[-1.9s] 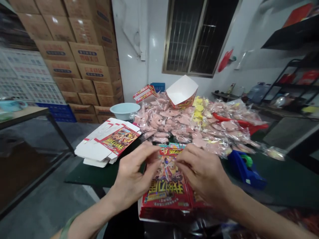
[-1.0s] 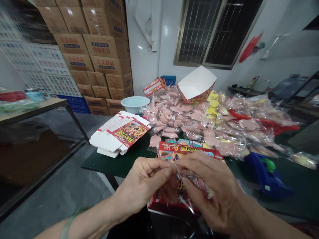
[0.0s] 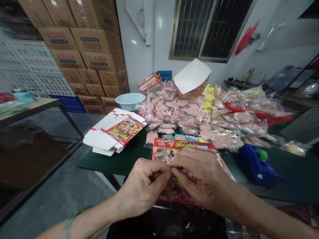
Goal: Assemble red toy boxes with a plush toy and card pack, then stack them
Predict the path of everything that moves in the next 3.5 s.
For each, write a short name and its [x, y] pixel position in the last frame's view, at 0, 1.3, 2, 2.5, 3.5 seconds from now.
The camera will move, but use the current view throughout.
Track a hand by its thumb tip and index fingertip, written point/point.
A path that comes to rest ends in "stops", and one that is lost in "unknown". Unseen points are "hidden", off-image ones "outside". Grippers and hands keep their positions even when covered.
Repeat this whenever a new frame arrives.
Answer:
left hand: [172, 174]/[173, 191] [177, 170]/[180, 180] [172, 171]/[173, 185] [173, 172]/[175, 182] [171, 174]/[174, 187]
right hand: [177, 169]/[172, 173] [178, 165]/[177, 175] [189, 156]/[184, 160] [177, 165]/[177, 174] [180, 163]/[180, 171]

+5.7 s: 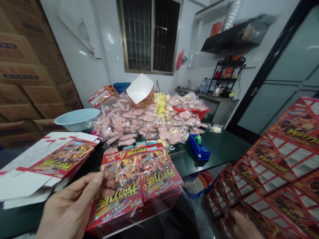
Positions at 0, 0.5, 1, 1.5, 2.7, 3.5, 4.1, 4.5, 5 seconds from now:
clear plastic wrap: [145, 196] [145, 188] [144, 185] [141, 179] [140, 171] [140, 171] [140, 176] stops
left hand: [114, 178]/[108, 174] [108, 176]/[105, 173] [109, 179]/[104, 175] [107, 157]/[103, 153] [110, 152]/[105, 159] [111, 151]/[106, 159] [108, 150]/[104, 160] [108, 150]/[100, 159] [109, 152]/[101, 157]
right hand: [219, 203]/[217, 199] [183, 158]/[179, 146] [175, 144]/[178, 148] [161, 142]/[166, 145] [160, 144]/[166, 149] [159, 143]/[163, 143] [157, 142]/[162, 146] [156, 142]/[162, 146] [156, 141]/[160, 145]

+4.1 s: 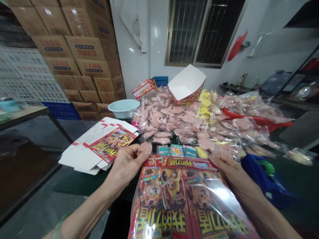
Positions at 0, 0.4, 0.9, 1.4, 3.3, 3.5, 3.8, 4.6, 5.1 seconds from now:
bundle of red toy boxes: [184, 202] [184, 202] [184, 202] [184, 202] [185, 198] [180, 195] [179, 190] stops
clear plastic wrap: [184, 199] [186, 201] [185, 200] [185, 207] [165, 220] [167, 223] [166, 216] [175, 158] [174, 171]
left hand: [152, 151]/[146, 161] [151, 151]/[143, 159] [150, 153]/[143, 156] [149, 157]/[142, 153] [166, 158]/[170, 150] [165, 157]/[170, 148] [139, 132]/[147, 140] [131, 142]/[128, 141] [150, 133]/[148, 137]
right hand: [209, 157]/[214, 163] [208, 158]/[215, 164] [209, 156]/[212, 162] [225, 149]/[219, 135] outside outside [257, 230]/[246, 193] [214, 148]/[211, 132] [197, 132]/[201, 140]

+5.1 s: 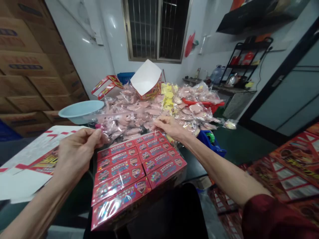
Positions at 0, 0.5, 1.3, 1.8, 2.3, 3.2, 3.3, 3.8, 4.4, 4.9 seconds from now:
bundle of red toy boxes: [137, 176] [137, 176] [137, 176] [138, 170] [141, 181] [147, 185] stops
clear plastic wrap: [136, 163] [136, 168] [137, 166] [138, 167] [141, 177] [138, 186] [137, 186] [128, 188] [124, 195] [125, 196]
right hand: [154, 123]/[157, 129] [153, 125]/[158, 131] [149, 131]/[157, 130] [150, 133]/[157, 132] [158, 127]/[159, 132] [194, 133]/[193, 127] [146, 152]/[144, 134] [111, 173]/[111, 182] [102, 191]/[106, 192] [99, 181]/[99, 187]

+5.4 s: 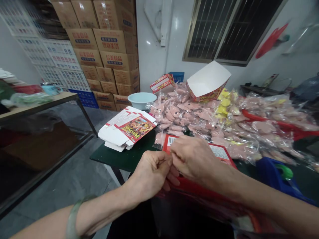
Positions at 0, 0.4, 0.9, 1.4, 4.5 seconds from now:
clear plastic wrap: [198, 183] [199, 178] [200, 179] [200, 176] [202, 170]
left hand: [179, 161]/[178, 174] [173, 150]/[170, 157] [177, 162]/[175, 161] [178, 156]/[177, 169] [169, 153]/[171, 149]
right hand: [176, 153]/[180, 162] [178, 150]/[178, 156] [181, 157]/[183, 160] [187, 165]/[179, 162] outside

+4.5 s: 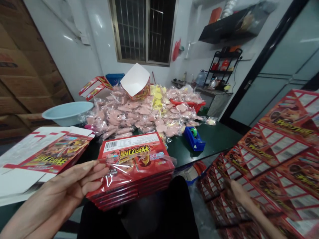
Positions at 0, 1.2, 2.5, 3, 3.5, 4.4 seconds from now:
bundle of red toy boxes: [134, 169] [134, 169] [137, 166] [150, 158] [275, 235] outside
clear plastic wrap: [136, 166] [133, 163] [137, 165] [149, 158] [277, 236] outside
left hand: [96, 169]/[98, 163] [103, 166]/[94, 163] [107, 158]/[92, 147] unknown
right hand: [220, 174]/[221, 176] [164, 143]/[166, 149] [159, 142]/[164, 141] [181, 162]/[168, 149] outside outside

